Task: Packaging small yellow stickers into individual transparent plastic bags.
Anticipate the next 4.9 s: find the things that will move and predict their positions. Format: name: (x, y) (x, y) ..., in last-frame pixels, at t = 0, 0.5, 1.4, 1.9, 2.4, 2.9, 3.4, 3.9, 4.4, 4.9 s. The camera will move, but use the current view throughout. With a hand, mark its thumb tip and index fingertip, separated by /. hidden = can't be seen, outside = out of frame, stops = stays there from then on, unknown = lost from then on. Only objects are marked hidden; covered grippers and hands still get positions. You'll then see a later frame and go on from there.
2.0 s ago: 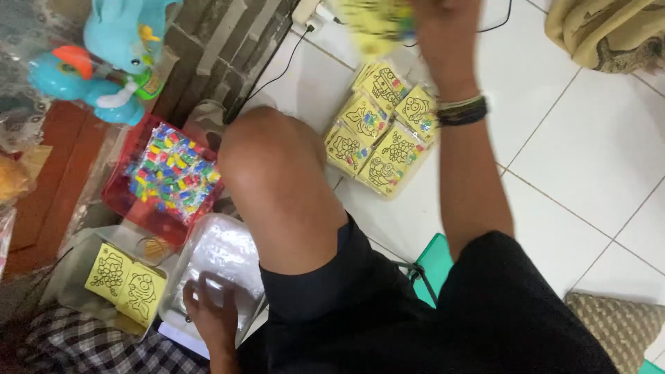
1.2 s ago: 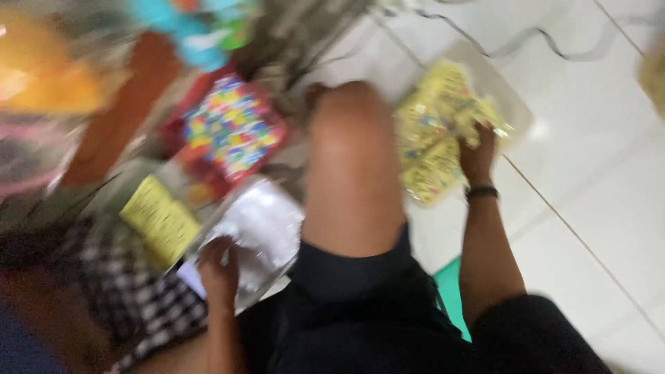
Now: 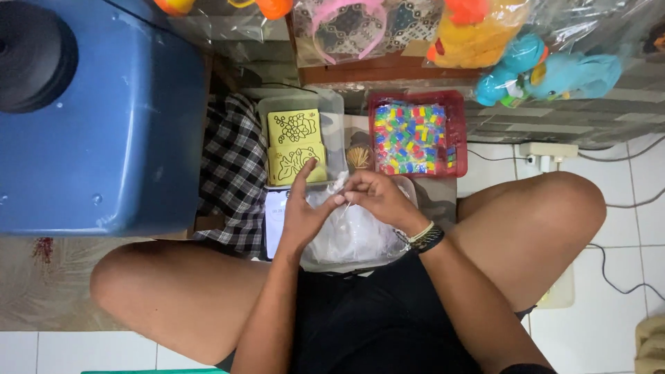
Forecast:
yellow fish sticker: (296, 164) (296, 164) (296, 164) (300, 164) (342, 141) (395, 158) (379, 179) (366, 193) (352, 192) (340, 208)
transparent plastic bag: (337, 191) (343, 184) (342, 208) (332, 214) (334, 213) (360, 210) (353, 216) (351, 214) (347, 202) (340, 204)
left hand: (345, 200)/(312, 160) (331, 194)/(330, 187) (346, 218)/(348, 209) (333, 225)/(332, 218) (331, 218)/(334, 212) (349, 216)/(351, 208) (348, 215)/(349, 206) (347, 213)/(350, 203) (344, 203)/(343, 194) (341, 202)/(340, 193)
right hand: (345, 196)/(345, 188) (354, 181)/(355, 168) (347, 157)/(344, 152) (321, 171)/(318, 144) (359, 131)/(366, 124) (420, 134)/(417, 135) (390, 151)/(387, 155) (372, 166)/(367, 167) (379, 160)/(376, 155) (357, 201)/(352, 190)

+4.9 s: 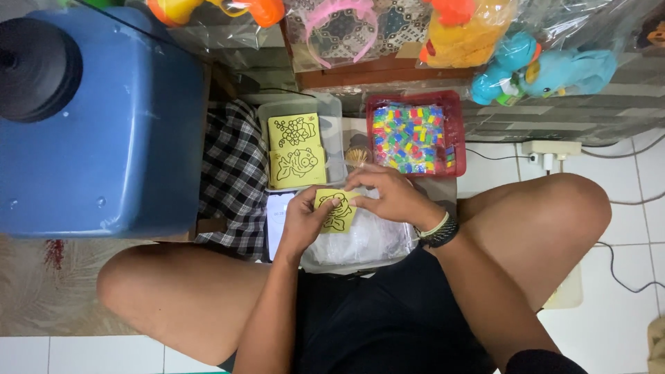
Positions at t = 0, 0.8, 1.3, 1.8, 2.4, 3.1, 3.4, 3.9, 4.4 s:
yellow fish sticker: (335, 210) (342, 205) (324, 191) (316, 191) (323, 194) (344, 202) (343, 203) (320, 189) (320, 192)
transparent plastic bag: (335, 206) (343, 194) (322, 183) (313, 182) (320, 185) (344, 194) (343, 195) (318, 181) (317, 183)
strip of colored sand packets: hidden hidden hidden (411, 141) (420, 130) (363, 176) (359, 181) (339, 166) (330, 187)
left hand: (336, 204)/(335, 195) (336, 204)/(334, 197) (318, 193)/(315, 185) (311, 192)/(308, 190) (320, 195)/(317, 191) (339, 205)/(338, 195) (337, 205)/(337, 195) (315, 190)/(313, 184) (317, 191)/(314, 186)
right hand: (351, 202)/(346, 191) (355, 180)/(356, 177) (373, 154)/(373, 147) (406, 154)/(409, 148) (416, 136)/(416, 131) (364, 179)/(365, 179) (364, 176)/(363, 180) (372, 151)/(370, 146) (360, 175)/(361, 168)

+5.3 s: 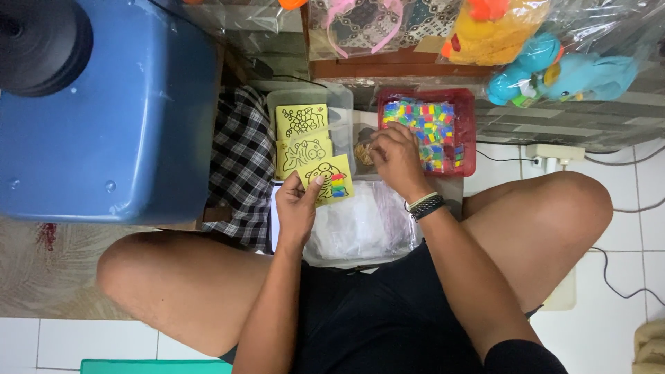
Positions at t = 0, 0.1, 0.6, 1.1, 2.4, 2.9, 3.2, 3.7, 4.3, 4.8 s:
yellow fish sticker: (325, 179) (325, 179) (326, 179) (325, 180) (328, 184) (349, 193) (349, 193) (344, 189) (360, 190) (351, 199)
transparent plastic bag: (322, 170) (321, 171) (323, 171) (322, 172) (328, 176) (350, 184) (350, 184) (345, 178) (359, 186) (355, 184)
strip of colored sand packets: (339, 185) (338, 185) (338, 185) (338, 187) (337, 191) (355, 202) (355, 202) (353, 198) (375, 195) (360, 211)
wooden toothpick: hidden hidden hidden hidden (394, 139) (374, 159) (365, 172) hidden hidden hidden
left hand: (321, 179)/(319, 179) (321, 179)/(319, 178) (320, 180)/(318, 179) (322, 179)/(320, 178) (322, 183)/(321, 180) (341, 193)/(342, 186) (340, 193)/(340, 187) (339, 190)/(339, 181) (350, 191)/(351, 176) (340, 192)/(344, 177)
right hand: (370, 153)/(370, 150) (372, 149)/(370, 149) (367, 154)/(367, 152) (361, 158)/(364, 154) (385, 132)/(383, 132) (378, 151)/(380, 146) (367, 164)/(368, 158) (365, 158)/(380, 123) (369, 170)/(368, 166) (368, 164)/(365, 165)

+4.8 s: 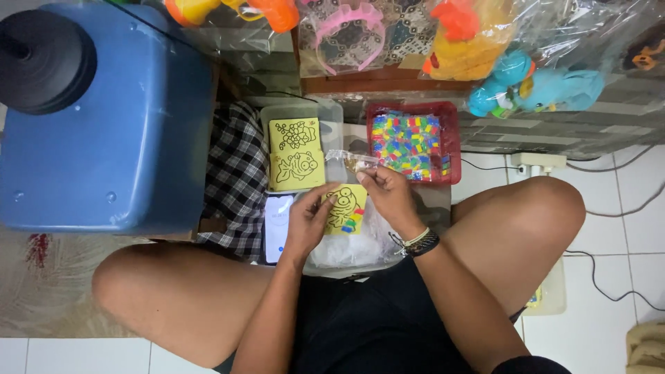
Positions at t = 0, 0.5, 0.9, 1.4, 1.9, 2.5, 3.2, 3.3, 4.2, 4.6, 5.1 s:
yellow fish sticker: (344, 209) (338, 203) (347, 202) (352, 203) (527, 215) (530, 296) (553, 292) (553, 292) hidden hidden hidden
transparent plastic bag: (347, 194) (338, 202) (347, 202) (352, 203) (527, 215) (530, 296) (553, 292) (553, 292) hidden hidden hidden
strip of colored sand packets: (353, 220) (349, 211) (359, 206) (358, 214) hidden hidden hidden hidden hidden hidden hidden
transparent plastic bag: hidden hidden hidden hidden hidden hidden hidden hidden (336, 210) (348, 190) (345, 208)
left hand: (333, 203)/(337, 188) (329, 197)/(328, 182) (329, 198)/(325, 195) (310, 197)/(302, 198) (337, 219)/(338, 210) (328, 231)/(330, 209) (326, 225)/(332, 207) (325, 225)/(326, 216) (338, 212)/(336, 207) (328, 199)/(326, 197) (344, 217)/(345, 204)
right hand: (360, 175)/(357, 175) (355, 189)/(349, 176) (357, 189)/(356, 185) (348, 184)/(349, 178) (488, 180)/(500, 168) (542, 295)/(541, 291) (531, 275)/(532, 271) (560, 258)/(550, 253) (348, 213)/(344, 199) (369, 174)/(366, 171) (349, 189)/(348, 188)

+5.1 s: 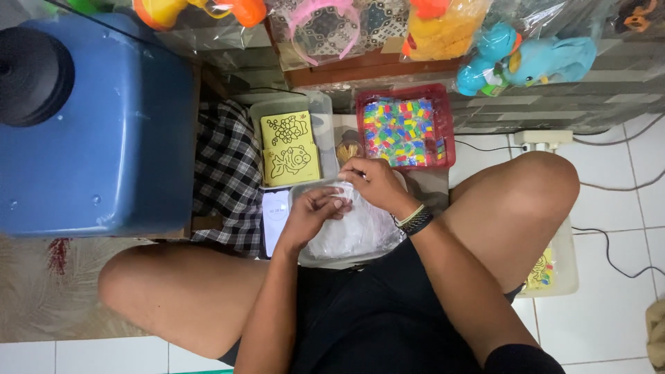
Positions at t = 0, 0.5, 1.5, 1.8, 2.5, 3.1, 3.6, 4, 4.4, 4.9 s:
yellow fish sticker: (291, 163) (293, 164) (371, 137) (355, 144) (349, 166) (344, 177) (326, 192) (322, 206) (327, 193) (299, 176)
transparent plastic bag: (341, 194) (299, 200) (324, 188) (335, 184) (333, 197) (338, 195) (323, 189) (320, 198) (331, 178) (295, 162)
left hand: (341, 203)/(341, 191) (291, 196)/(288, 190) (321, 190)/(317, 182) (329, 188)/(326, 178) (330, 193)/(329, 187) (335, 199)/(335, 191) (324, 188)/(322, 186) (321, 187)/(319, 179) (332, 194)/(328, 191) (302, 175)/(296, 177)
right hand: (343, 175)/(341, 175) (305, 159)/(298, 151) (384, 127)/(389, 120) (376, 132)/(375, 125) (361, 144)/(352, 140) (342, 160)/(339, 148) (335, 175)/(329, 167) (329, 191)/(325, 182) (343, 165)/(342, 163) (371, 138)/(371, 133)

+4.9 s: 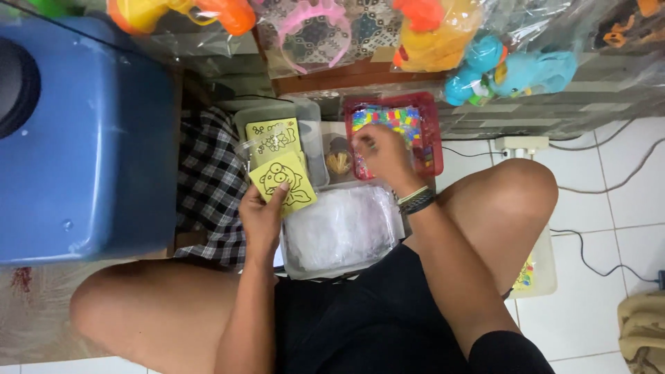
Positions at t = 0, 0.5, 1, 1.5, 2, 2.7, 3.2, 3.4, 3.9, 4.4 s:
yellow fish sticker: (283, 185) (281, 184) (299, 188) (317, 194) (315, 193) (307, 195) (297, 191) (293, 191) (293, 189) (316, 194)
transparent plastic bag: (279, 171) (275, 171) (297, 180) (317, 183) (314, 183) (306, 181) (293, 179) (289, 179) (289, 179) (318, 183)
wooden toothpick: hidden hidden (336, 145) (331, 170) (328, 168) hidden hidden hidden hidden hidden
strip of colored sand packets: hidden hidden hidden hidden hidden hidden hidden (396, 136) (395, 119) (360, 154)
left hand: (286, 185)/(279, 186) (285, 187)/(280, 189) (298, 193)/(294, 192) (315, 201)/(313, 196) (313, 201)/(311, 194) (309, 195)/(306, 195) (300, 190)/(297, 194) (297, 190)/(294, 193) (297, 189)/(294, 192) (316, 196)/(314, 188)
right hand: (355, 145)/(355, 141) (348, 174)/(342, 172) (344, 144)/(352, 145) (331, 162)/(331, 159) (329, 159)/(330, 153) (322, 168)/(328, 141) (375, 150)/(389, 122) (387, 154)/(388, 147) (391, 130)/(389, 124) (353, 153)/(346, 146)

